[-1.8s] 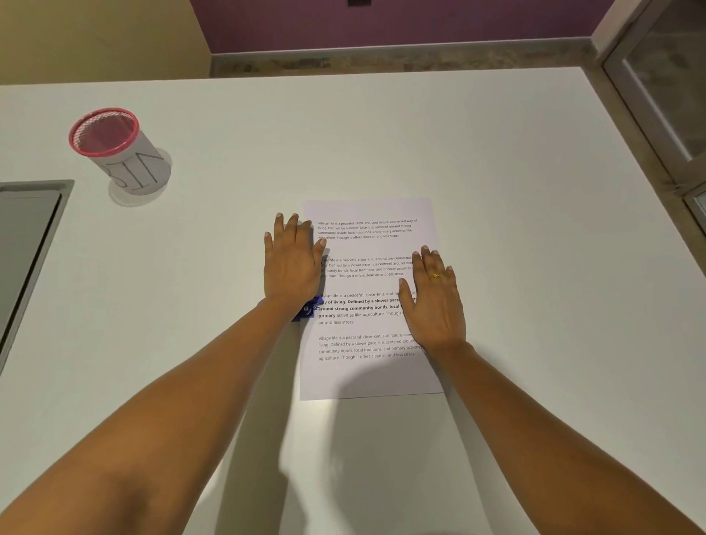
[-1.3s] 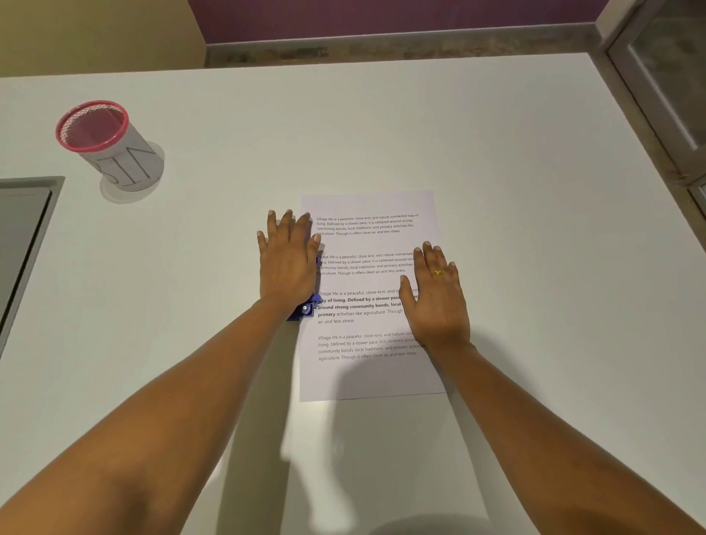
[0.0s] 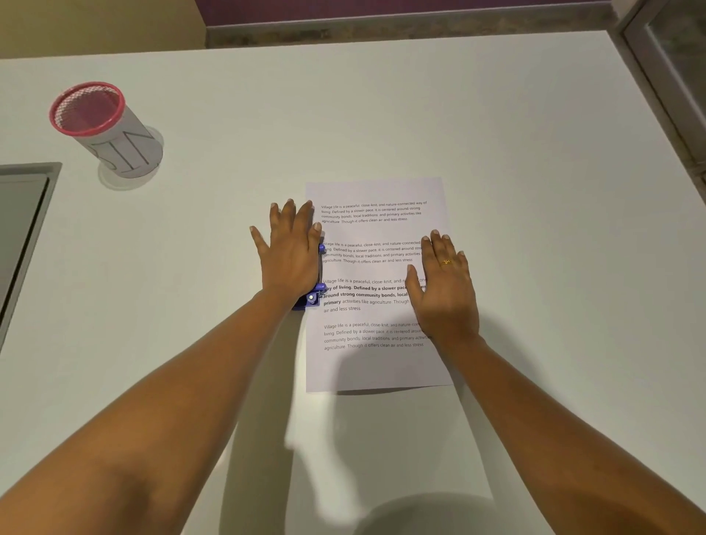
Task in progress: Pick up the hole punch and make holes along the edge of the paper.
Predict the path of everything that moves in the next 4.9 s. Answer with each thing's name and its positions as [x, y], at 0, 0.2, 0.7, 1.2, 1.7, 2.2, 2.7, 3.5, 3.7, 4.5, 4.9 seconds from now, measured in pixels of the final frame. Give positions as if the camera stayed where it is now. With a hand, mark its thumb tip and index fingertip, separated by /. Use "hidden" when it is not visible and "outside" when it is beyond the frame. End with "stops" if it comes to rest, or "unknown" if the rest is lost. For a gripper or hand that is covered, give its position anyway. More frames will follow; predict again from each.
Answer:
blue hole punch: [306, 278] [309, 277] [306, 270] [307, 269] [306, 268] [307, 268] [307, 269] [290, 275] [290, 274] [289, 277] [271, 266]
printed white paper: [378, 282] [378, 282] [377, 280] [380, 281] [377, 281] [381, 281] [384, 281] [409, 283] [413, 284] [414, 282] [415, 272]
left hand: [309, 224]/[307, 201] [315, 222]/[306, 199] [291, 222]/[280, 215] [299, 252]/[286, 259] [305, 261]/[287, 275] [306, 260]/[287, 278] [304, 260]/[285, 278] [276, 265]/[262, 283] [277, 267]/[263, 284] [281, 262]/[258, 270] [333, 249]/[310, 221]
right hand: [413, 268]/[427, 240] [413, 265]/[427, 236] [412, 266]/[427, 237] [426, 252]/[437, 227] [434, 271]/[462, 258] [435, 264]/[456, 273] [440, 269]/[442, 262] [480, 275]/[466, 268] [485, 275]/[472, 268] [484, 271]/[474, 270] [487, 268]/[476, 254]

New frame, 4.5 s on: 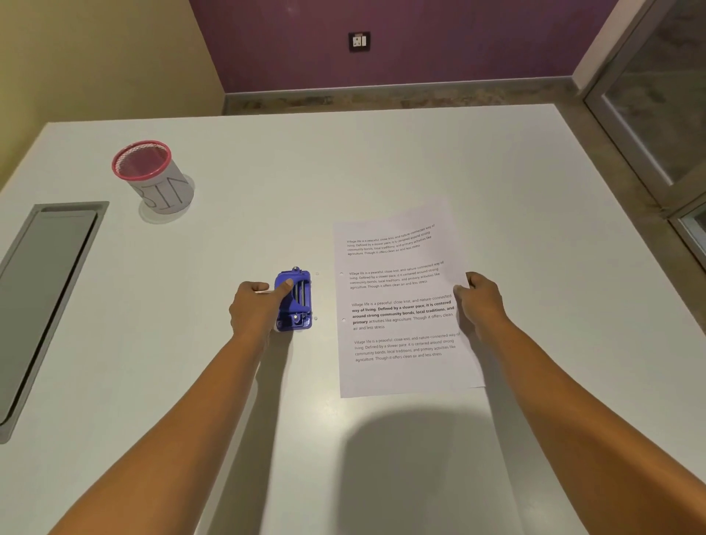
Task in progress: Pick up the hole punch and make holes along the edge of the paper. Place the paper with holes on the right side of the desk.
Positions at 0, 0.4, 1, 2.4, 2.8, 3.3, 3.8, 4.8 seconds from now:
printed white paper: [402, 300] [400, 288] [419, 236] [506, 175] [520, 174] [519, 184] [516, 181] [522, 179]
left hand: [289, 280]/[270, 288] [333, 268]/[314, 246] [354, 253]/[356, 238] [451, 188]/[457, 184] [476, 183]/[472, 178] [477, 191]/[479, 188] [475, 192]/[471, 186] [457, 265]/[446, 261]
right hand: [460, 290]/[451, 290] [459, 286]/[451, 274] [482, 252]/[481, 242] [563, 180]/[553, 175] [572, 174]/[565, 168] [573, 186]/[573, 180] [566, 181]/[570, 185] [564, 267]/[588, 265]

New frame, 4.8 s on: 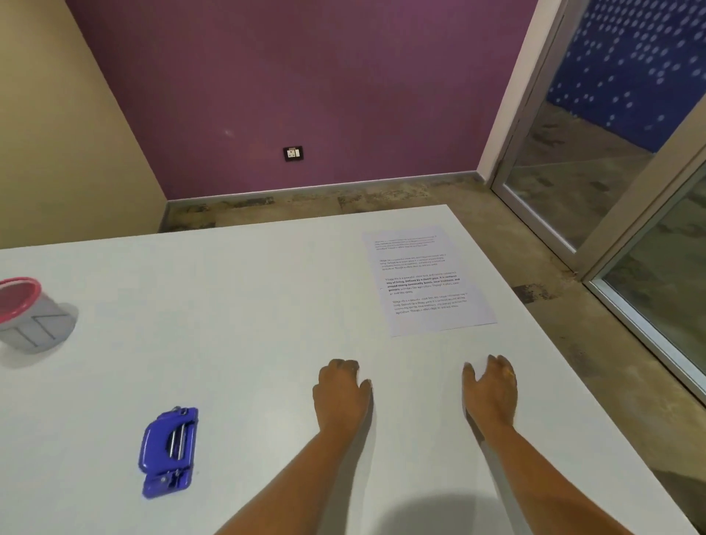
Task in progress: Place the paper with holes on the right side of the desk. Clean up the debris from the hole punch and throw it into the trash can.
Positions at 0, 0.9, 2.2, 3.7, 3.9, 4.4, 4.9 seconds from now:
blue hole punch: [169, 451] [169, 451] [181, 452] [126, 468] [120, 483] [118, 503] [38, 509]
left hand: [363, 378]/[354, 372] outside [143, 469]/[137, 473] [65, 454]/[123, 456] [75, 463]/[93, 501] [80, 482]/[64, 514] outside
right hand: [470, 365]/[494, 358] outside/[300, 490] [223, 524]/[249, 487] outside/[106, 499] outside/[98, 527] outside/[116, 524] outside/[36, 517]

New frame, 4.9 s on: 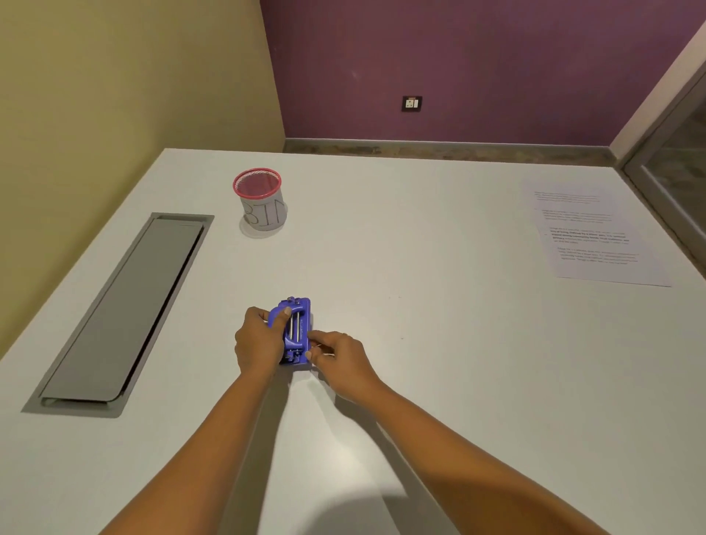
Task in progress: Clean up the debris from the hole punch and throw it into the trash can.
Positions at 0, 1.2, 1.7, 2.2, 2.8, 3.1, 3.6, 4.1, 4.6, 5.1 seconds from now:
blue hole punch: [291, 332] [229, 339] stops
tiny punched paper scraps: [402, 338] [402, 338] [402, 338] [400, 339] [401, 320] [403, 304] [396, 296] [385, 298] [387, 294] [398, 289]
left hand: [285, 305]/[271, 320] [271, 327]/[269, 314] [314, 350]/[309, 327] [314, 350]/[308, 329] [313, 351]/[307, 331] [314, 351]/[307, 331] [314, 351]/[308, 331] [313, 351]/[308, 331] [312, 332]/[301, 320] [296, 303]/[283, 293]
right hand: [312, 348]/[306, 332] [298, 351]/[288, 339] [408, 347]/[410, 331] [400, 339]/[402, 338] [409, 319]/[403, 321] [403, 306]/[407, 299] [405, 297]/[403, 302] [387, 300]/[389, 298] [397, 295]/[395, 296] [400, 293]/[400, 291]

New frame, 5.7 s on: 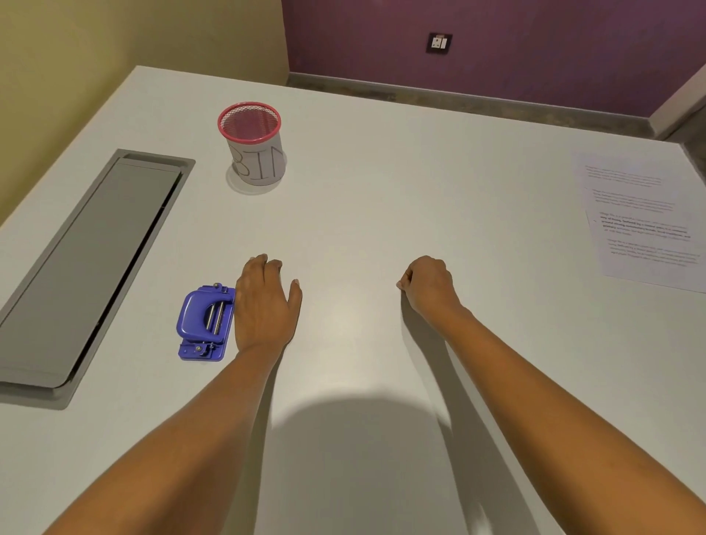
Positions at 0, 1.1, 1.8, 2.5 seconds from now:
tiny punched paper scraps: [399, 285] [289, 157] hidden hidden
left hand: [291, 282]/[275, 269] [279, 245]/[256, 227] [281, 247]/[259, 231] [282, 247]/[260, 233]
right hand: [413, 280]/[410, 286] [287, 151]/[288, 150] [249, 109]/[237, 107] [242, 108]/[243, 104]

